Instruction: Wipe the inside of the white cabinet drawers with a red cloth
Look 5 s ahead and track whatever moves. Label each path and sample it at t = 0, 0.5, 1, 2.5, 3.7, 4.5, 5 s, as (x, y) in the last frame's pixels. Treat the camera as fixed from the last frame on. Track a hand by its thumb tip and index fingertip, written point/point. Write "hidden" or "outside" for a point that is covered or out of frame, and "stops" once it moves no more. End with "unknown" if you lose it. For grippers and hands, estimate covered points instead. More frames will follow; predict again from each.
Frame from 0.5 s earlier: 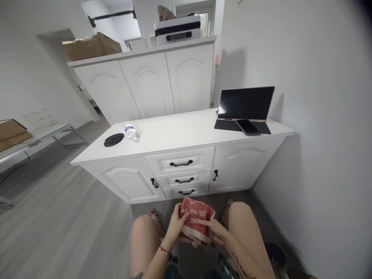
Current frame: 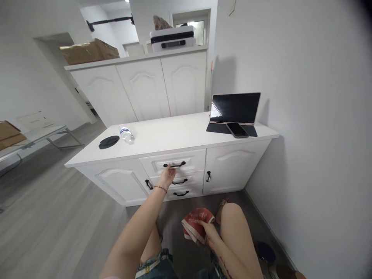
red cloth with white lettering: (196, 223) (196, 219) (210, 228) (159, 183) (167, 163) (184, 164) (185, 180)
white drawer with black handle: (174, 164) (175, 168) (176, 190) (177, 203) stops
left hand: (170, 165)/(170, 166) (172, 171)/(170, 173) (171, 195)/(170, 199) (170, 205)/(171, 209) stops
right hand: (196, 219)/(198, 217) (196, 216)/(195, 213) (219, 215)/(211, 212) (164, 197)/(159, 193) (162, 170)/(163, 166) (182, 164)/(185, 162) (194, 188)/(189, 190)

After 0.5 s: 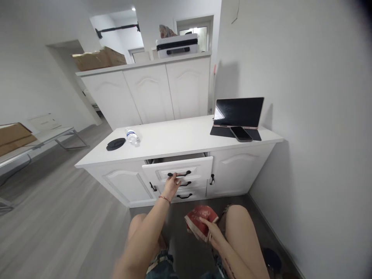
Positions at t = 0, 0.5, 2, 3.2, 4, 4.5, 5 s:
red cloth with white lettering: (200, 221) (215, 229) (164, 184) (171, 165) (188, 166) (190, 182) (173, 188)
white drawer with black handle: (179, 170) (181, 192) (182, 204) stops
left hand: (176, 173)/(175, 175) (176, 197)/(175, 200) (175, 206)/(176, 210) stops
right hand: (201, 218)/(199, 215) (224, 218)/(215, 215) (168, 198)/(163, 195) (167, 172)/(167, 168) (186, 167)/(189, 165) (198, 190)/(193, 192) (176, 196)/(175, 196)

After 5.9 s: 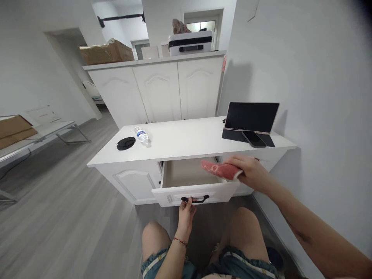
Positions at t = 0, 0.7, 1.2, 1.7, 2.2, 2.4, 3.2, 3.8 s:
red cloth with white lettering: (221, 170) (183, 191) (181, 193) (179, 195) (210, 194) (219, 195) (195, 195) (176, 195)
left hand: (191, 198)/(190, 202) (190, 192)/(191, 192) unknown
right hand: (234, 171)/(222, 166) (186, 198)/(178, 192) unknown

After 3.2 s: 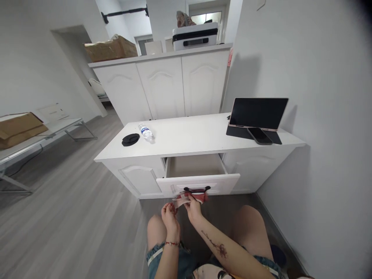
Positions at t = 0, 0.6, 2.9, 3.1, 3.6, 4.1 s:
red cloth with white lettering: (198, 190) (179, 190) (219, 219) (221, 222) (226, 221) (225, 231)
white drawer with black handle: (198, 185) (198, 185) (193, 162) stops
left hand: (170, 205)/(168, 205) (174, 206)/(172, 206) (190, 169)/(189, 172) (190, 177)/(189, 178) (193, 176)/(192, 175) (192, 184)/(193, 185)

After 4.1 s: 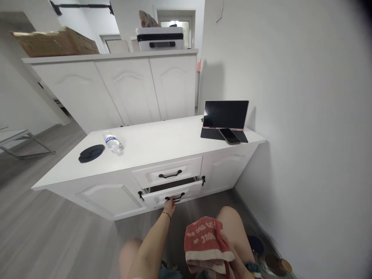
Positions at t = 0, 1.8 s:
red cloth with white lettering: (206, 245) (182, 194)
right hand: (215, 235)/(208, 232) (183, 203)/(180, 202)

